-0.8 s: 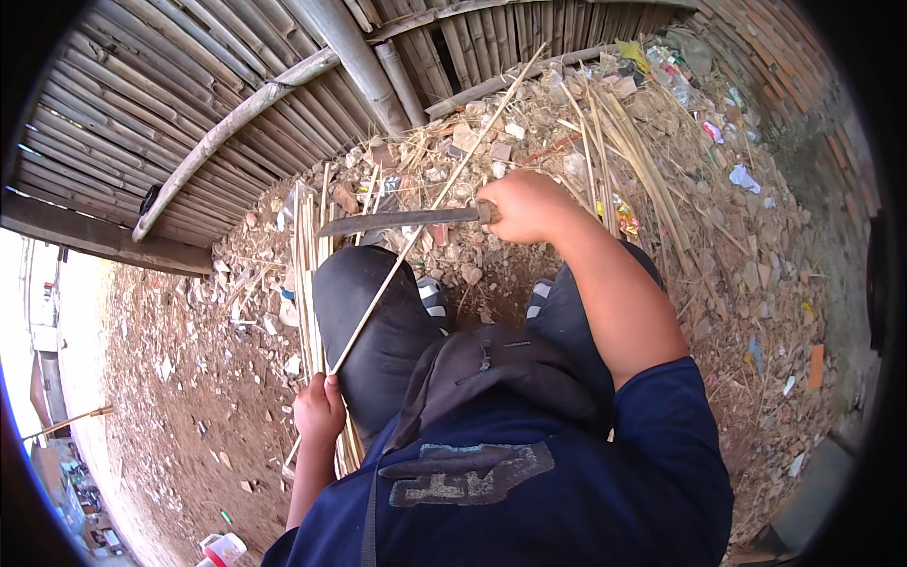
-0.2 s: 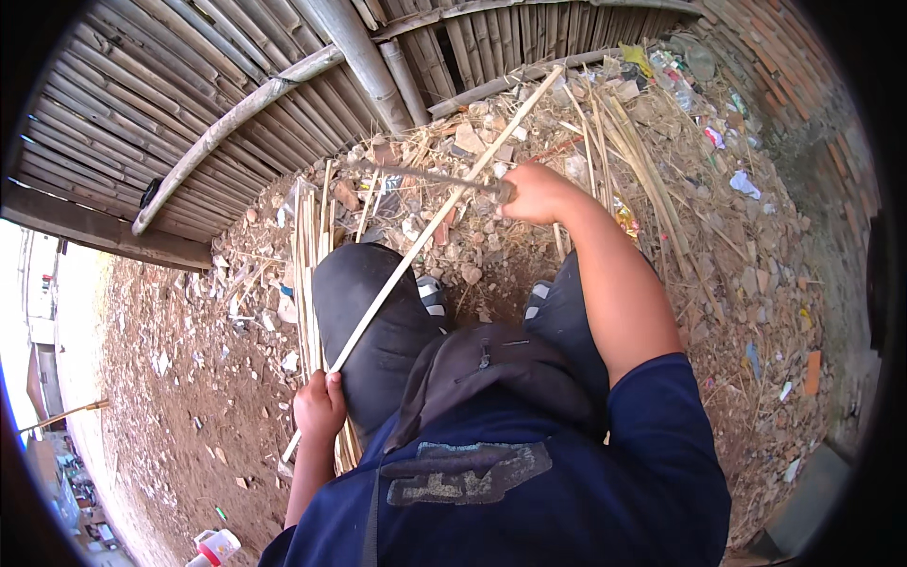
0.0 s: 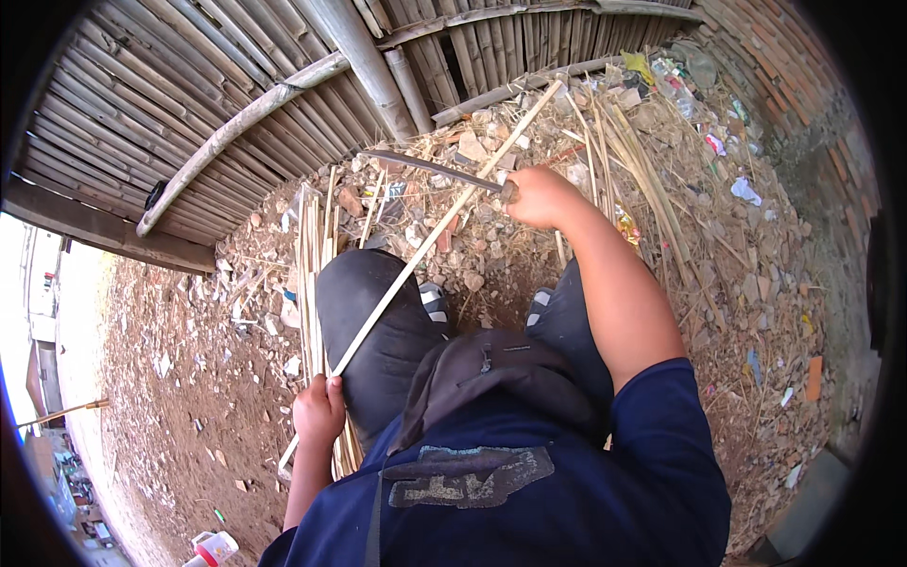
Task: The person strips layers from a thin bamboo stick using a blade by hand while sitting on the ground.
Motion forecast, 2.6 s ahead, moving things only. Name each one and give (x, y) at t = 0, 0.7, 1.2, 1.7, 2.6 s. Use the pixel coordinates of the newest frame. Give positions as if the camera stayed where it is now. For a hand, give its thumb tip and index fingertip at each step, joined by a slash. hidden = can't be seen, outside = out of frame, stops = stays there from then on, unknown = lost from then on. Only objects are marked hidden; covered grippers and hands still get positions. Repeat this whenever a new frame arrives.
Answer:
long dark machete knife: (448, 172) (420, 217) (440, 175) (469, 138) (424, 195)
right hand: (510, 211)/(512, 200) (495, 228)/(499, 224) (504, 213)/(510, 209) (515, 191)/(520, 184) (500, 220)/(502, 212)

